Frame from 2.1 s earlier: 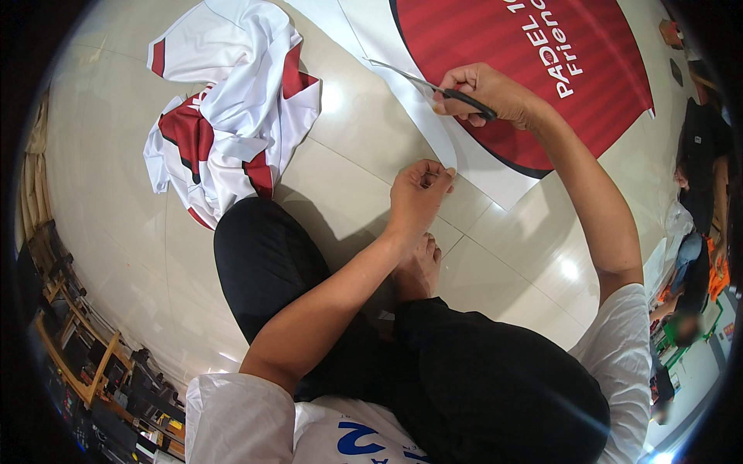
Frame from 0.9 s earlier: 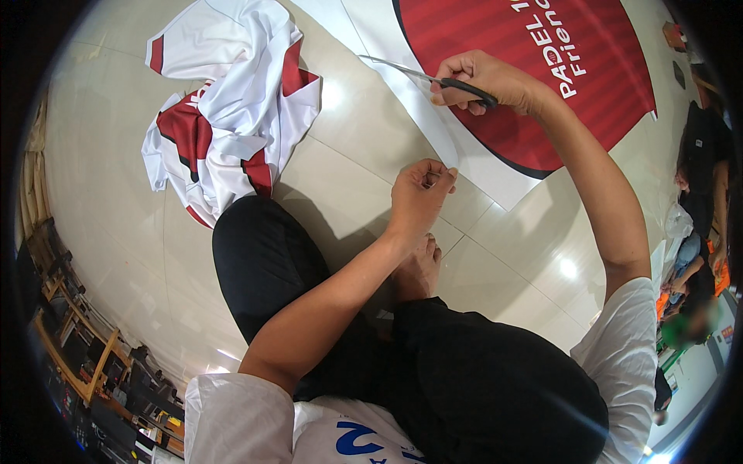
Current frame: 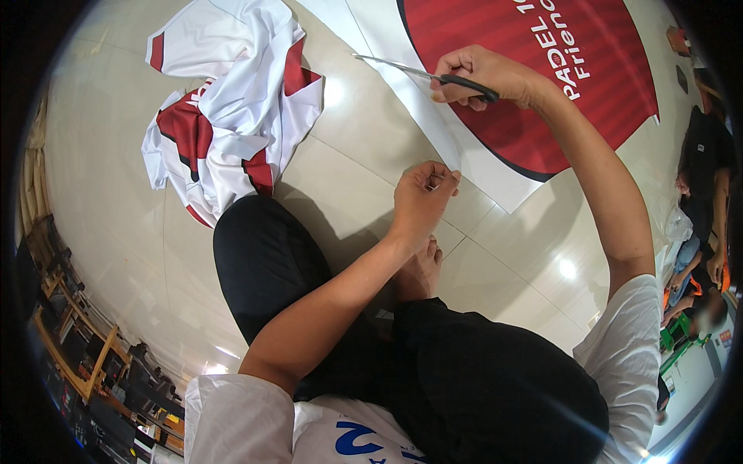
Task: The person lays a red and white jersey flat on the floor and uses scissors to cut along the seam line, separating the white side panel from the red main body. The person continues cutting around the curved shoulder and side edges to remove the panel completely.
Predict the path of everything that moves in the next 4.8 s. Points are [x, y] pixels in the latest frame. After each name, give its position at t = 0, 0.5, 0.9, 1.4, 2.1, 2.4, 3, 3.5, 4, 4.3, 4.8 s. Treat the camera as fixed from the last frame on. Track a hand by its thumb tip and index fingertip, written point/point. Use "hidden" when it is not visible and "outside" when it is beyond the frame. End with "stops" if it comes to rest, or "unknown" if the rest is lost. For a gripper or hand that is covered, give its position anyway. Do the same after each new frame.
black-handled scissors: [433, 77] [431, 75] [429, 71] [428, 71] [428, 69] [420, 73] [404, 134] [389, 112] [391, 110] stops
red and white printed jersey fabric: [505, 70] [505, 69] [505, 69] [504, 70] [505, 69] [503, 69] [497, 46] [503, 45] [496, 52] stops
left hand: [459, 173]/[454, 183] [460, 173]/[455, 183] [459, 173]/[455, 184] [459, 173]/[455, 184] [460, 173]/[456, 184] [436, 166]/[436, 173] [347, 68]/[331, 60] [361, 65]/[363, 82] [367, 67]/[366, 82] stops
right hand: [433, 98]/[446, 95] [432, 93]/[447, 92] [432, 92]/[443, 88] [433, 93]/[443, 86] [434, 92]/[443, 84] [422, 96]/[433, 89] [392, 154]/[397, 154] [372, 128]/[379, 129] [372, 126]/[383, 128] [380, 127]/[391, 128] [379, 125]/[387, 126]

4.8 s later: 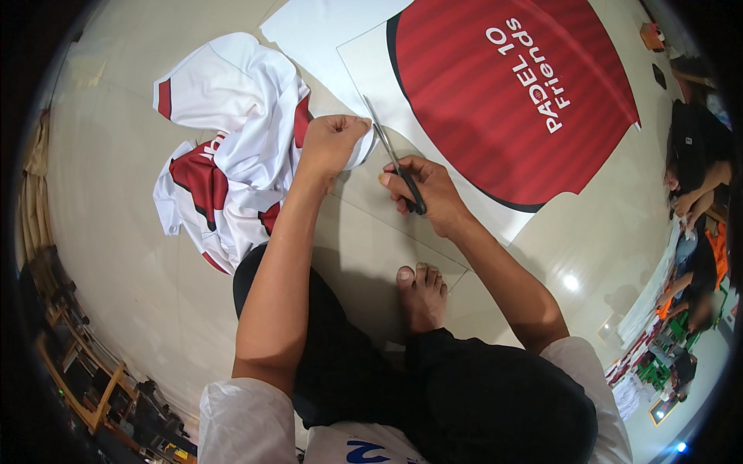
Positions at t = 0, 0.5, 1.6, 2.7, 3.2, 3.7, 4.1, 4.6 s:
black-handled scissors: [395, 159] [394, 159] [393, 154] [389, 147] [388, 144] [385, 137] [383, 131] [381, 124]
right hand: [382, 176]/[388, 175] [382, 176]/[388, 175] [379, 170]/[386, 171] [374, 162]/[383, 167] [375, 159]/[384, 162] [371, 152]/[381, 157] [370, 145]/[379, 150] [367, 137]/[378, 146]

